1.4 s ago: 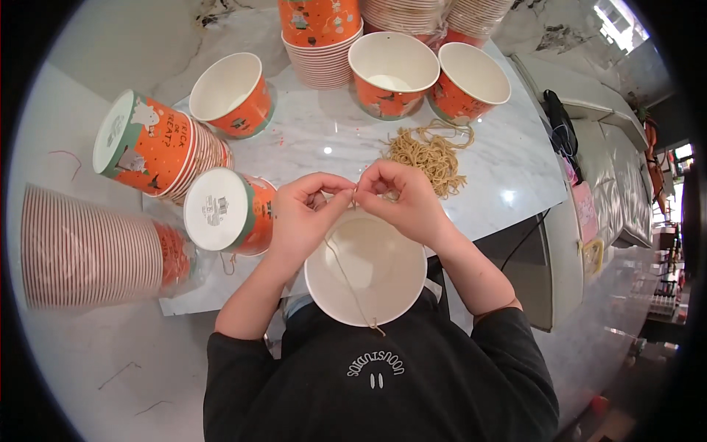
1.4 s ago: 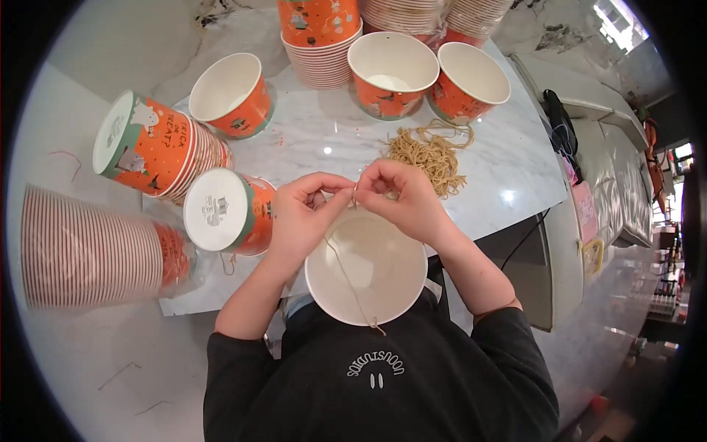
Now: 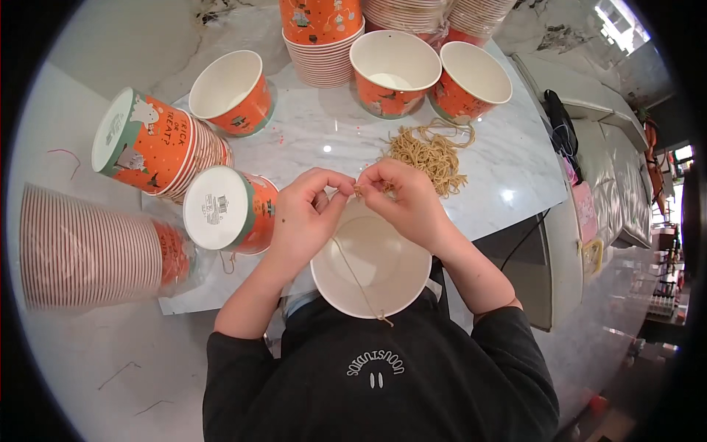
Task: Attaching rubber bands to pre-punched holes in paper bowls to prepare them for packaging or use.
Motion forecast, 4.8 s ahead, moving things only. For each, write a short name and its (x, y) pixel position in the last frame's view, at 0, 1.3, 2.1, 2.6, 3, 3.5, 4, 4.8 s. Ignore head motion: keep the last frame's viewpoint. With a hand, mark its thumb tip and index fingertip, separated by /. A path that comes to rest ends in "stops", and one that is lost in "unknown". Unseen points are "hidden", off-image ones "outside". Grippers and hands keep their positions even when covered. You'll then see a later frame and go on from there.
orange Halloween paper bowl: (370, 262) (367, 269) (311, 244) (199, 190) (218, 218) stops
orange Halloween paper bowl: (232, 93) (232, 93) (232, 93) (232, 93) (232, 93) (296, 133) (310, 154) (292, 161)
tan rubber band string: (349, 265) (347, 269) (338, 320) hidden hidden hidden hidden hidden
left hand: (343, 199)/(343, 192) (345, 209)/(347, 202) (329, 409)/(340, 412) (294, 343)/(275, 270) (281, 358)/(257, 278) (294, 258)/(282, 183) (298, 216)/(299, 198) (360, 237)/(362, 228)
right hand: (366, 192)/(366, 188) (353, 215)/(357, 208) (343, 198)/(323, 223) (233, 251)/(255, 131) (238, 168)/(247, 113) (317, 171)/(306, 155) (380, 180)/(386, 176) (449, 161)/(440, 142)

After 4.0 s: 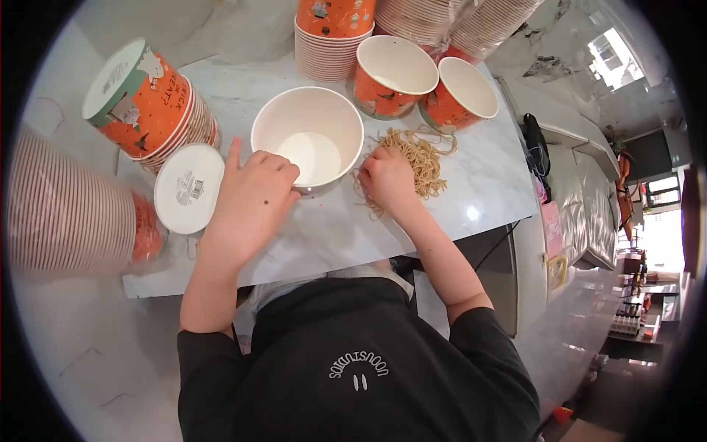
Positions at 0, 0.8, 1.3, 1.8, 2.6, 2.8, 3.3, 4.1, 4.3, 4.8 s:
orange Halloween paper bowl: (307, 138) (298, 138) (298, 138) (299, 133) (305, 155) (310, 160) (309, 168) (310, 199) (311, 206) (323, 221)
tan rubber band string: hidden (396, 182) (360, 209) (370, 195) (363, 178) (363, 179) (362, 184) (353, 188) (355, 189) (361, 193)
left hand: (286, 199)/(290, 181) (355, 221)/(356, 214) (341, 216)/(342, 222) (281, 183)/(292, 169) (330, 226)/(345, 139) (331, 227)/(348, 144) (342, 213)/(356, 157) (346, 196)/(349, 192) (347, 197)/(347, 194) (347, 202)/(347, 192)
right hand: (363, 177)/(369, 174) (449, 156)/(442, 139) (371, 211)/(363, 182) (372, 202)/(367, 194) (366, 187)/(366, 173) (368, 186)/(368, 174) (367, 191)/(367, 177) (374, 205)/(362, 185) (376, 202)/(365, 182) (360, 210)/(360, 185)

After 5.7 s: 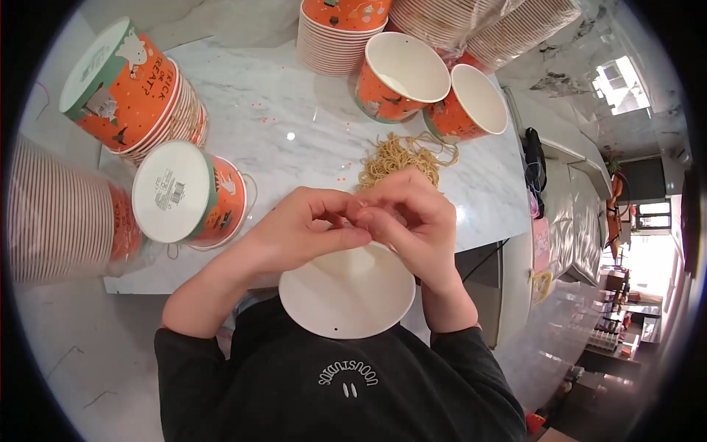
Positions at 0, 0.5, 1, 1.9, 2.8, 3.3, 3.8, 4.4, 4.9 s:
orange Halloween paper bowl: (347, 281) (338, 277) (346, 273) (342, 273) (335, 268) (337, 280) (348, 271) (352, 274) (342, 272)
tan rubber band string: (362, 214) (359, 209) (360, 188) (350, 196) (349, 197) (349, 216) stops
left hand: (364, 237)/(368, 227) (349, 220)/(351, 218) (349, 215)/(355, 208) (347, 204)/(348, 172) (339, 197)/(338, 189) (338, 206)/(343, 209) (344, 205)/(347, 198) (345, 197)/(350, 202) (340, 199)/(341, 202)
right hand: (364, 215)/(364, 204) (374, 210)/(361, 192) (365, 198)/(365, 187) (358, 199)/(359, 187) (358, 199)/(357, 187) (362, 211)/(365, 194) (363, 211)/(370, 177) (366, 213)/(362, 194) (348, 220)/(356, 189)

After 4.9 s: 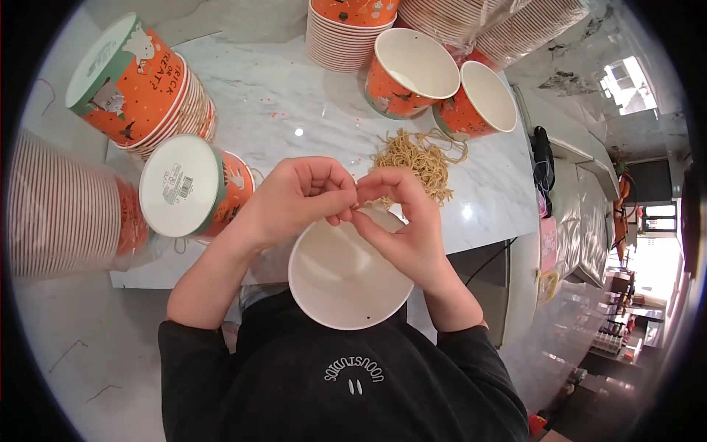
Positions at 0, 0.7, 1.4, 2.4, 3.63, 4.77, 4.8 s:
orange Halloween paper bowl: (351, 267) (352, 272) (336, 283) (340, 268) (346, 233) (323, 190) (323, 190)
tan rubber band string: (358, 206) (349, 210) hidden (376, 214) (327, 194) (330, 163) (330, 164)
left hand: (350, 193)/(352, 196) (336, 202)/(335, 190) (352, 239)/(372, 240) (352, 232)/(376, 203) (331, 303)/(352, 292) (346, 232)/(367, 187) (345, 233)/(366, 188)
right hand: (358, 215)/(367, 184) (362, 221)/(359, 196) (370, 183)/(332, 199) (398, 231)/(391, 232) (507, 225)/(514, 225) (388, 212)/(386, 201) (387, 212)/(385, 201)

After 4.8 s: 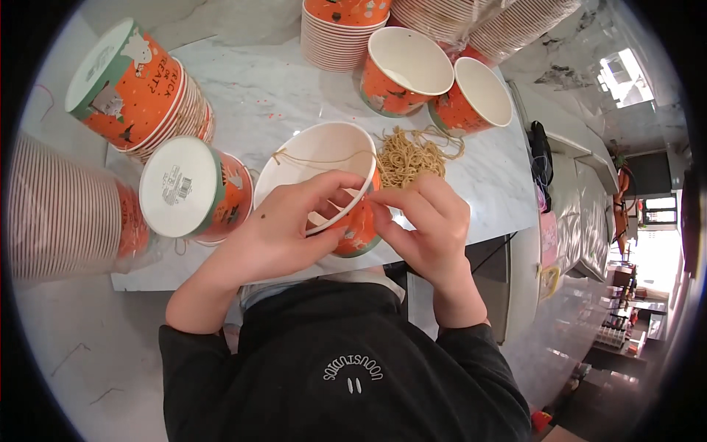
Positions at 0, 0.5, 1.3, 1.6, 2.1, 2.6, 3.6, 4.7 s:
orange Halloween paper bowl: (320, 188) (339, 210) (309, 203) (314, 209) (323, 248) (346, 272) (336, 259) (337, 263)
tan rubber band string: (326, 161) (358, 163) (316, 145) (375, 206) (361, 204) (343, 227) (318, 263) (312, 270)
left hand: (343, 229)/(362, 184) (348, 225)/(366, 188) (345, 210)/(347, 211) (340, 202)/(343, 204) (342, 207)/(348, 194) (336, 203)/(348, 187) (321, 195)/(323, 182) (337, 221)/(335, 203)
right hand: (383, 208)/(381, 196) (380, 211)/(381, 199) (367, 222)/(372, 206) (406, 203)/(407, 188) (367, 215)/(365, 195) (367, 222)/(356, 213) (354, 195)/(353, 188) (349, 206)/(352, 194)

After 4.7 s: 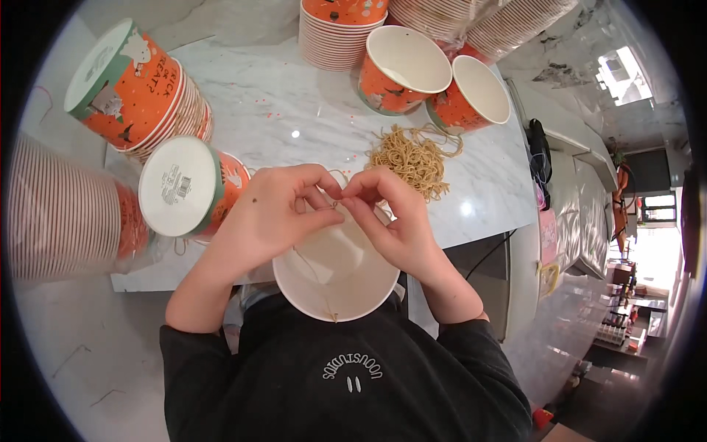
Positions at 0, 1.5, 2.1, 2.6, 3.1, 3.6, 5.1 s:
tan rubber band string: (312, 269) (327, 254) (337, 223) (321, 264) (321, 264) (323, 266) (329, 266)
left hand: (335, 219)/(334, 201) (333, 184)/(334, 183) (327, 200)/(325, 199) (345, 184)/(349, 180) (343, 186)/(343, 184) (346, 192)/(342, 188) (349, 211)/(345, 197)
right hand: (347, 204)/(350, 192) (344, 213)/(344, 202) (343, 218)/(345, 208) (364, 187)/(365, 183) (358, 190)/(359, 183) (359, 193)/(356, 188) (350, 214)/(350, 198)

